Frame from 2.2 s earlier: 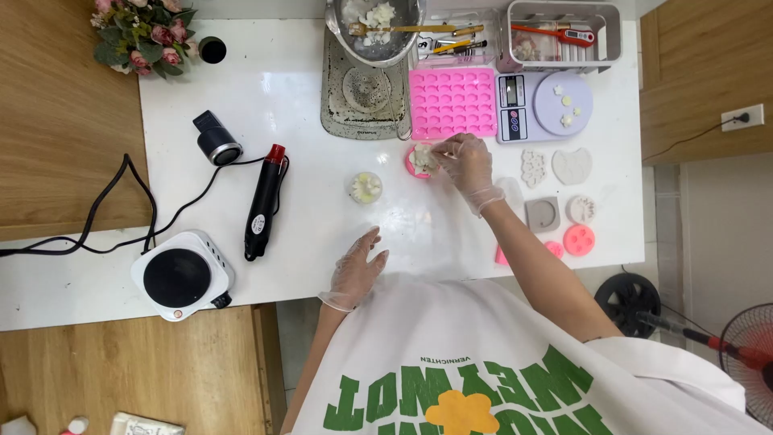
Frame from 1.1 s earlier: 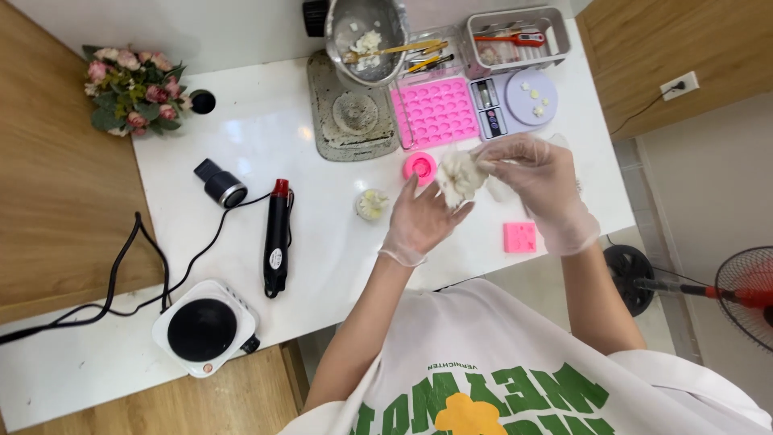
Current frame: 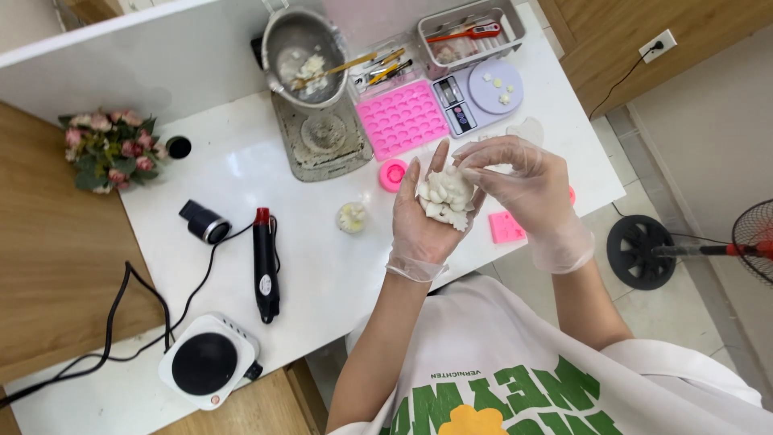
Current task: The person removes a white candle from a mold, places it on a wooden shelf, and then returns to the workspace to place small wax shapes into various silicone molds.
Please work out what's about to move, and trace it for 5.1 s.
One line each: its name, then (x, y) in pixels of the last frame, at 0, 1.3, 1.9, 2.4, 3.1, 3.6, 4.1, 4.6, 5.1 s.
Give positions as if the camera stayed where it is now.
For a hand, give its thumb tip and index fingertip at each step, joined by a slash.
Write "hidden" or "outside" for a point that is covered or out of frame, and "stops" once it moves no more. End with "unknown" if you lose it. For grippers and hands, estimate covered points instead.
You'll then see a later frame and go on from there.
white bear-shaped candle on a flat base: (446, 197) outside outside outside outside outside outside outside outside
left hand: (414, 160)/(446, 140) outside outside outside outside outside outside outside outside
right hand: (469, 175)/(468, 170) outside outside outside outside outside outside outside outside

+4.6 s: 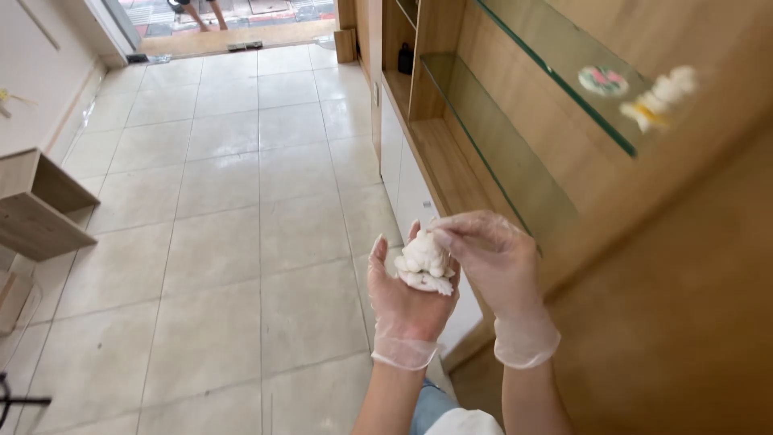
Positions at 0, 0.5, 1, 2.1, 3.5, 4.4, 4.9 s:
white bear-shaped candle on a flat base: (425, 262) (387, 119) (362, 44) outside outside outside outside
left hand: (381, 239)/(415, 224) (357, 102)/(385, 89) (345, 26)/(366, 20) outside outside outside outside
right hand: (442, 235)/(442, 227) (393, 95)/(392, 85) (373, 22)/(374, 14) outside outside outside outside

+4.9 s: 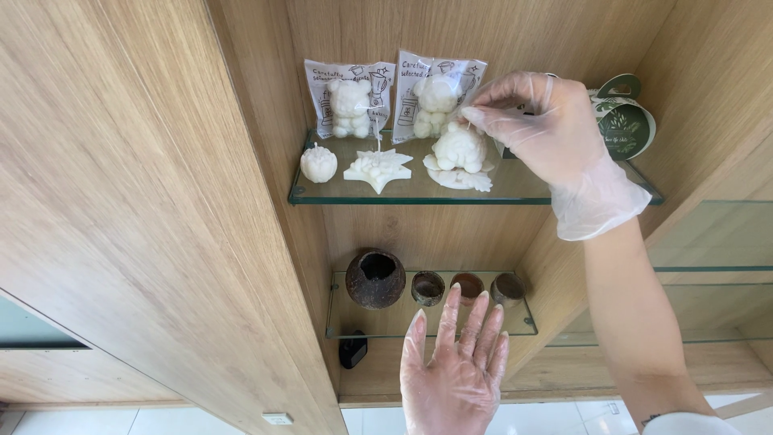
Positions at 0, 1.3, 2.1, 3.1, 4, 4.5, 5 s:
white bear-shaped candle on a flat base: (459, 156) (467, 147) (495, 138) stops
left hand: (413, 321)/(457, 285) (410, 323)/(451, 289) (392, 338)/(437, 314) outside outside outside (444, 417)/(484, 377)
right hand: (474, 118)/(475, 111) (477, 111)/(484, 97) (745, 101)/(699, 88) outside outside outside (653, 357)/(640, 337)

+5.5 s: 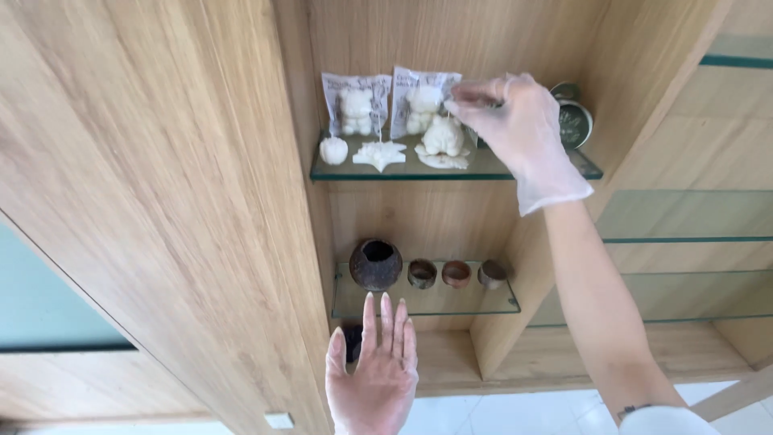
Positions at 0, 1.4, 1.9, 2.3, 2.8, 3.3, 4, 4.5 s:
white bear-shaped candle on a flat base: (442, 141) (461, 146) (586, 235) (772, 377) outside outside outside outside
left hand: (338, 331)/(370, 298) (381, 329)/(418, 313) (468, 338)/(517, 334) (671, 417)/(733, 432) outside outside (766, 344)/outside (752, 357)/(761, 356)
right hand: (459, 114)/(464, 95) (475, 114)/(481, 103) (630, 191)/(630, 183) outside outside outside outside outside

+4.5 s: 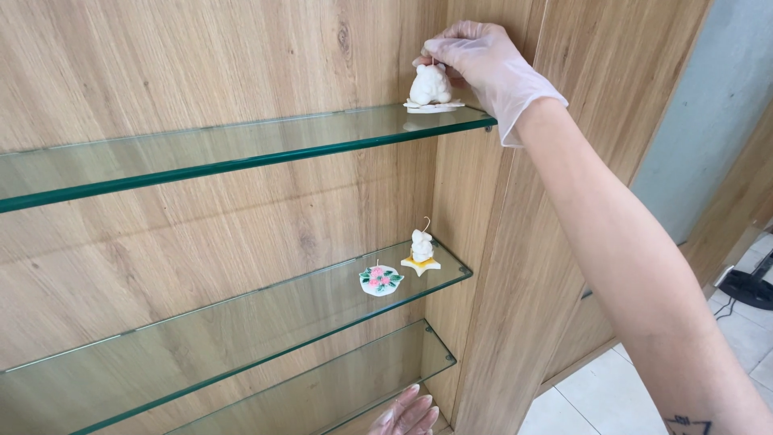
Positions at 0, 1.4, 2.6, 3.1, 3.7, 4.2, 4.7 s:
white bear-shaped candle on a flat base: (431, 89) outside outside outside outside outside outside
left hand: (395, 403)/(414, 393) outside outside outside outside outside outside
right hand: (430, 44)/(428, 47) outside outside unknown

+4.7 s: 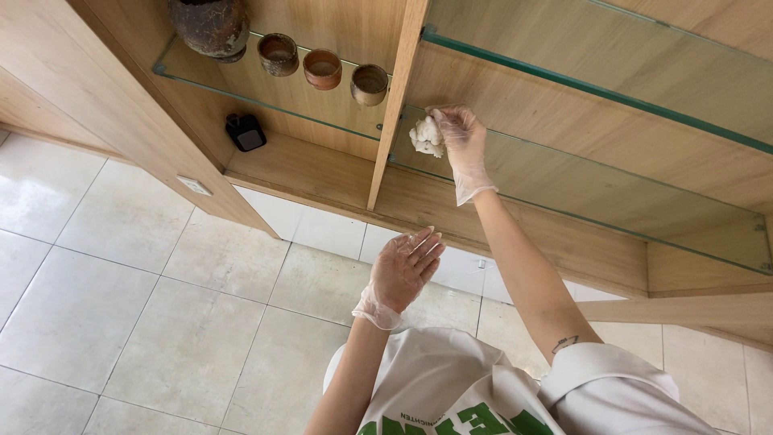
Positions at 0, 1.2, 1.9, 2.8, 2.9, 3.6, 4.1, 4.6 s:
white bear-shaped candle on a flat base: (426, 135) (409, 160) stops
left hand: (399, 238)/(428, 231) (401, 259)/(425, 251) (316, 222)/(352, 218) (203, 200)/(256, 195) (205, 200)/(258, 194) (219, 203)/(269, 189) (217, 199)/(265, 184) (227, 204)/(280, 197)
right hand: (437, 113)/(437, 114) (489, 158)/(487, 151) (391, 181)/(389, 173) (324, 214)/(321, 213) (326, 210)/(323, 210) (298, 198)/(294, 192) (179, 135)/(164, 121) (203, 175)/(199, 173)

